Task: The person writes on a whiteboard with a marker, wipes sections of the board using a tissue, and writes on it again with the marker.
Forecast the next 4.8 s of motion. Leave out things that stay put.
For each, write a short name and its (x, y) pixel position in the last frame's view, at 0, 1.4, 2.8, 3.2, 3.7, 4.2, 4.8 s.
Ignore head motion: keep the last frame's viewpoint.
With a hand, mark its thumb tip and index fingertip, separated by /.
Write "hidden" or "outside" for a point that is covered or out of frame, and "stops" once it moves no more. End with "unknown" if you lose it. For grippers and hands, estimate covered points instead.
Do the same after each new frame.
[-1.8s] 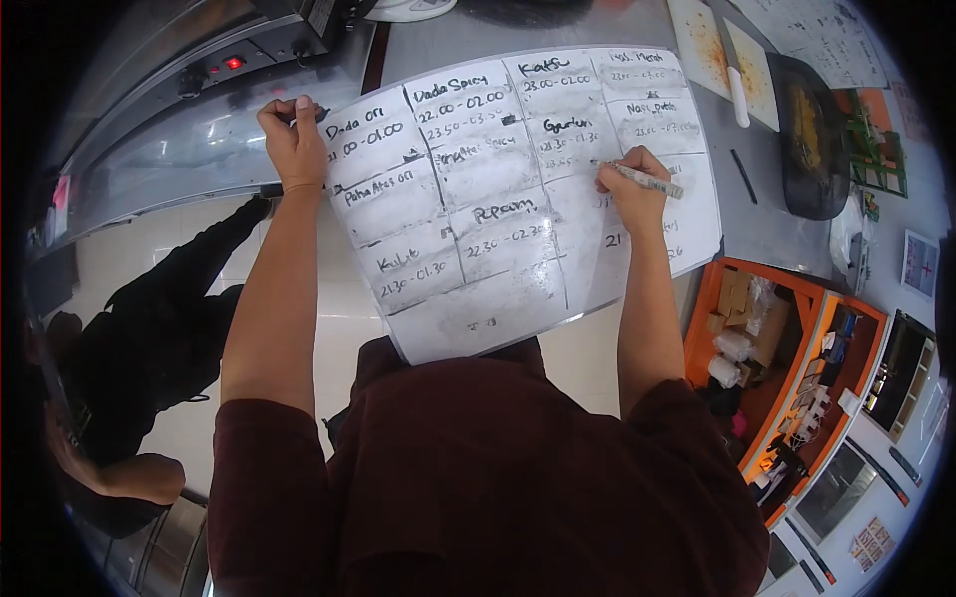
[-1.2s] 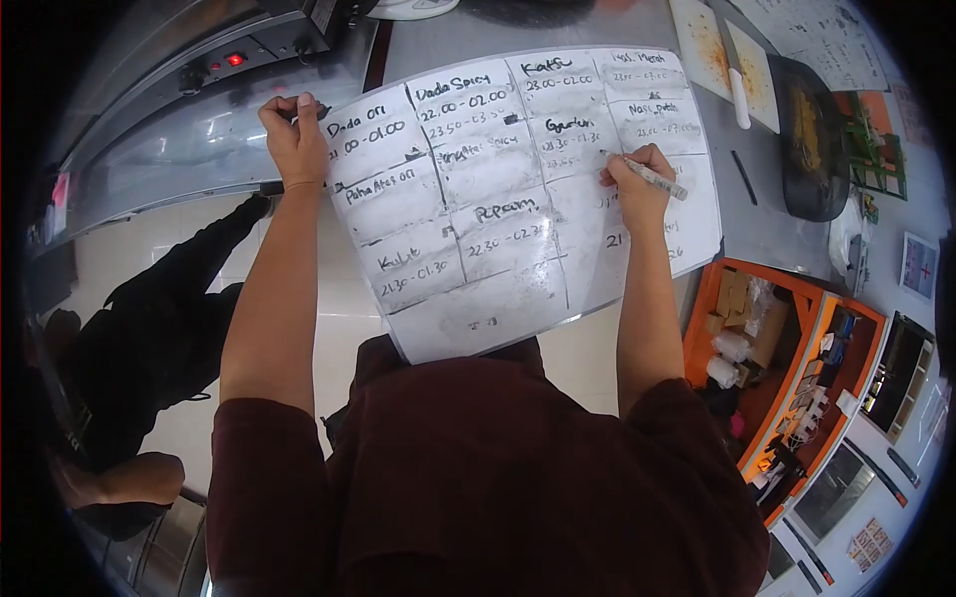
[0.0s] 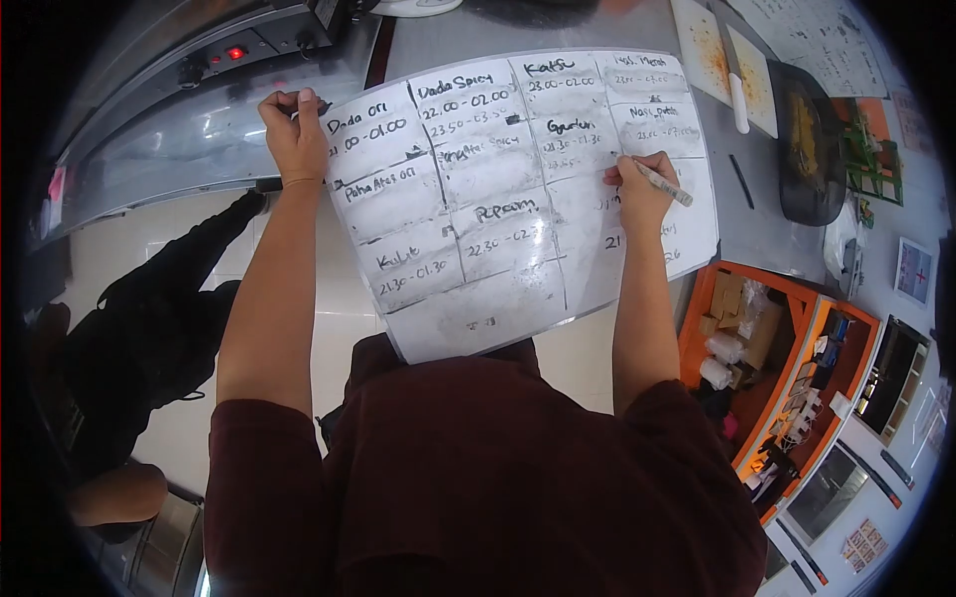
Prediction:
white marker pen: (659, 181) (644, 183) (731, 312) (719, 285) (709, 297) (589, 396) (545, 435)
left hand: (308, 89)/(293, 100) (307, 89)/(291, 100) (276, 100)/(271, 110) unknown
right hand: (624, 157)/(636, 167) (605, 163)/(617, 171) (712, 293)/(702, 300) (704, 279)/(684, 286) (699, 279)/(676, 277) (563, 377)/(543, 358) (520, 416)/(514, 381)

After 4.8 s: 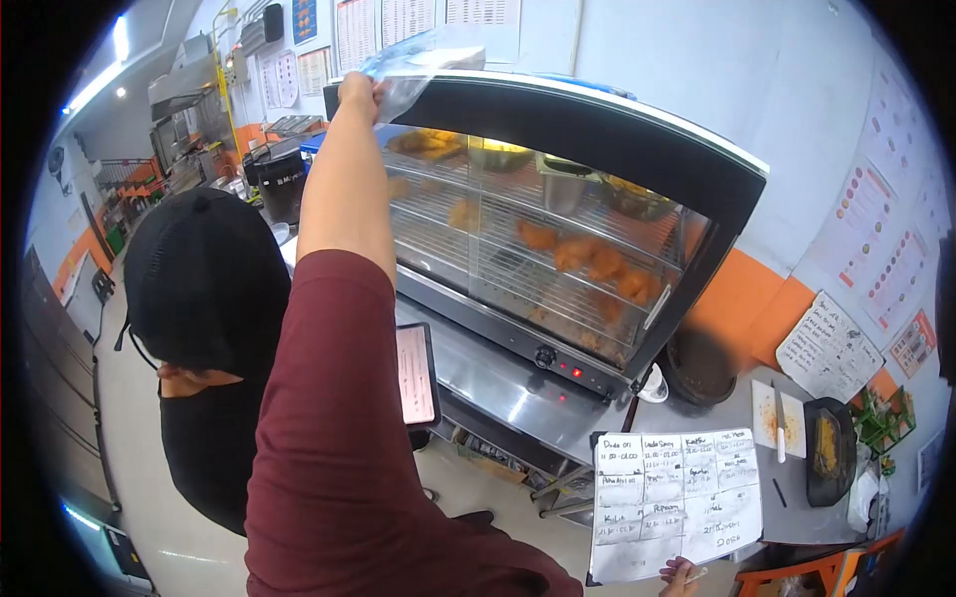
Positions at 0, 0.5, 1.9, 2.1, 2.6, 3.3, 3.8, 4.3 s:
white marker pen: (693, 576) (686, 572) (673, 583) (671, 580) (657, 596) outside (696, 589) (703, 559)
white paper tissue: hidden hidden hidden hidden hidden hidden (685, 567) (691, 539)
clear and blue plastic tissue pack: (418, 63) (442, 56) (449, 39) (451, 41) (455, 49) hidden hidden hidden
left hand: (369, 79)/(373, 79) (432, 42)/(436, 49) (467, 59)/(466, 58) (466, 53)/(460, 50) (435, 50)/(430, 52) (759, 155)/(733, 140) (671, 567)/(670, 560) (668, 575)/(672, 565)
right hand: (688, 563)/(680, 558) (681, 560)/(673, 554) (668, 574)/(659, 571) (666, 571)/(658, 568) (655, 587)/(646, 584) (681, 585)/(675, 583) (692, 578)/(693, 575) (699, 549)/(695, 540)

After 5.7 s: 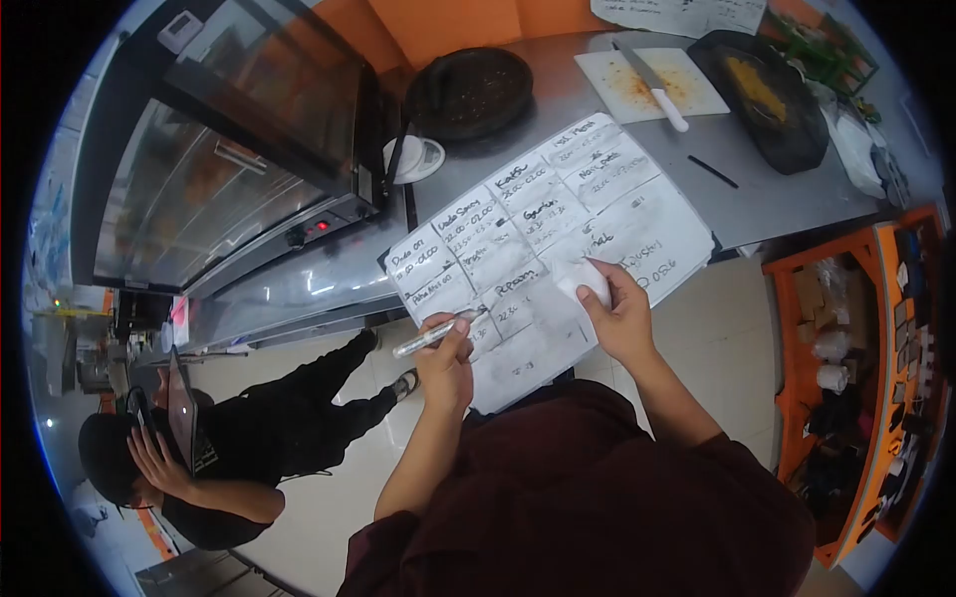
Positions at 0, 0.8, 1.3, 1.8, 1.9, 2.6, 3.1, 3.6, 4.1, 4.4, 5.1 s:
white marker pen: (435, 333) (441, 341) (421, 336) (364, 279) (372, 272) (381, 271) stops
white paper tissue: (586, 281) (517, 351) (512, 368) (611, 246) (600, 226) (561, 232) (559, 229) (554, 236) (559, 224) (539, 242) (552, 232)
left hand: (462, 322)/(448, 318) (456, 327)/(458, 331) (429, 319)/(432, 323) (374, 252)/(375, 250) (382, 249)/(379, 246) stops
right hand: (579, 294)/(582, 262) (537, 306)/(518, 310) (560, 307)/(511, 318) (603, 244)/(602, 231) (594, 227)/(589, 212) (571, 228)/(559, 220) (565, 227)/(553, 222) (562, 231)/(550, 226) (559, 236)/(547, 229) (547, 242)/(536, 235) (550, 224)/(547, 218)

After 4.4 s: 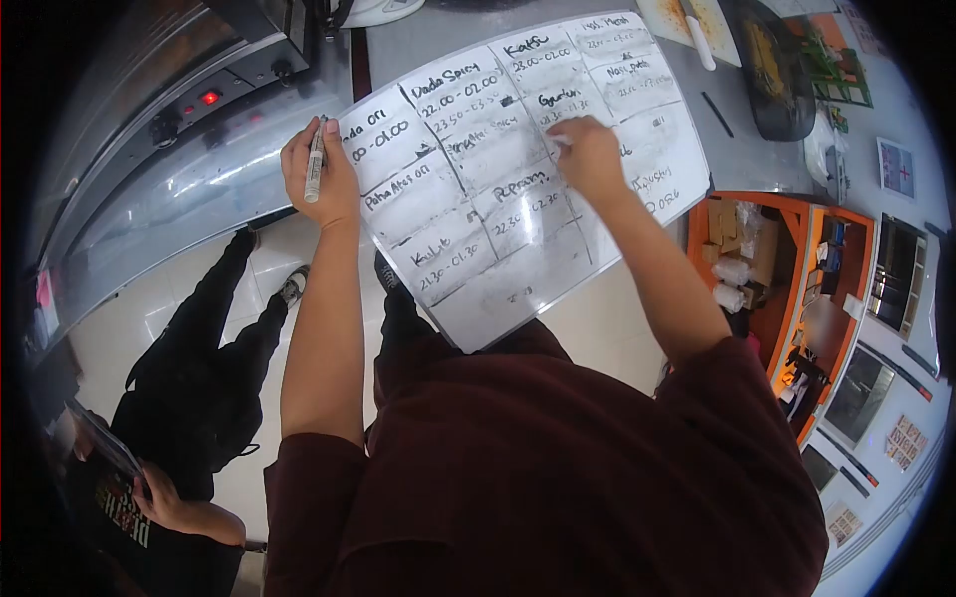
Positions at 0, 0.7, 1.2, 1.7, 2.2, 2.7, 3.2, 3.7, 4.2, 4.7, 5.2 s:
white marker pen: (315, 161) (316, 161) (315, 161) (316, 161) (315, 161) (315, 162) (315, 162) (286, 176) (487, 296) (555, 292) (628, 172)
white paper tissue: (560, 140) (587, 134) (644, 162) (646, 163) (608, 121) (577, 135) (580, 134) (620, 125) (520, 339) (558, 345) hidden
left hand: (335, 123)/(320, 123) (332, 123)/(317, 122) (333, 123)/(318, 122) (332, 124)/(317, 122) (333, 124)/(317, 124) (331, 125)/(316, 123) (332, 124)/(316, 123) (293, 142)/(291, 135) (451, 278)/(501, 272) (583, 311)/(545, 313) (365, 199)/(364, 213)
right hand: (571, 142)/(558, 130) (587, 124)/(584, 115) (666, 170)/(656, 130) (646, 149)/(647, 140) (600, 122)/(602, 113) (587, 129)/(579, 125) (580, 134)/(574, 130) (603, 123)/(613, 117) (514, 344)/(532, 315) (567, 337)/(559, 303) (594, 161)/(599, 148)

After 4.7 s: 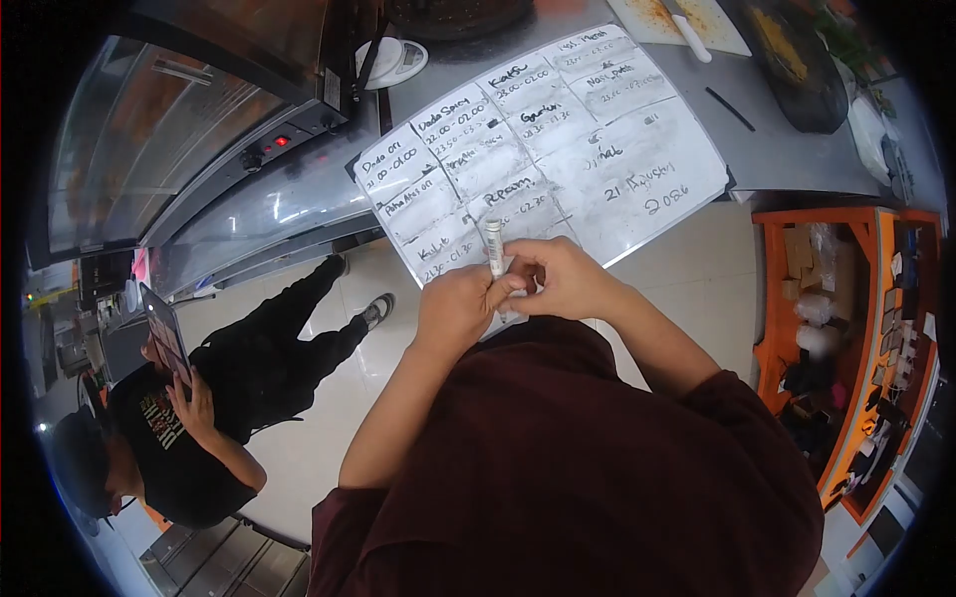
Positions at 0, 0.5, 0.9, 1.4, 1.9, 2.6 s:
white marker pen: (496, 261) (596, 162) (581, 146) stops
left hand: (521, 278)/(499, 288) (362, 197)/(376, 213) (337, 161)/(326, 166) stops
right hand: (509, 304)/(501, 272) (560, 157)/(562, 145) (545, 148)/(557, 146) (543, 153)/(560, 154) (547, 148)/(561, 150) (551, 144)/(565, 147)

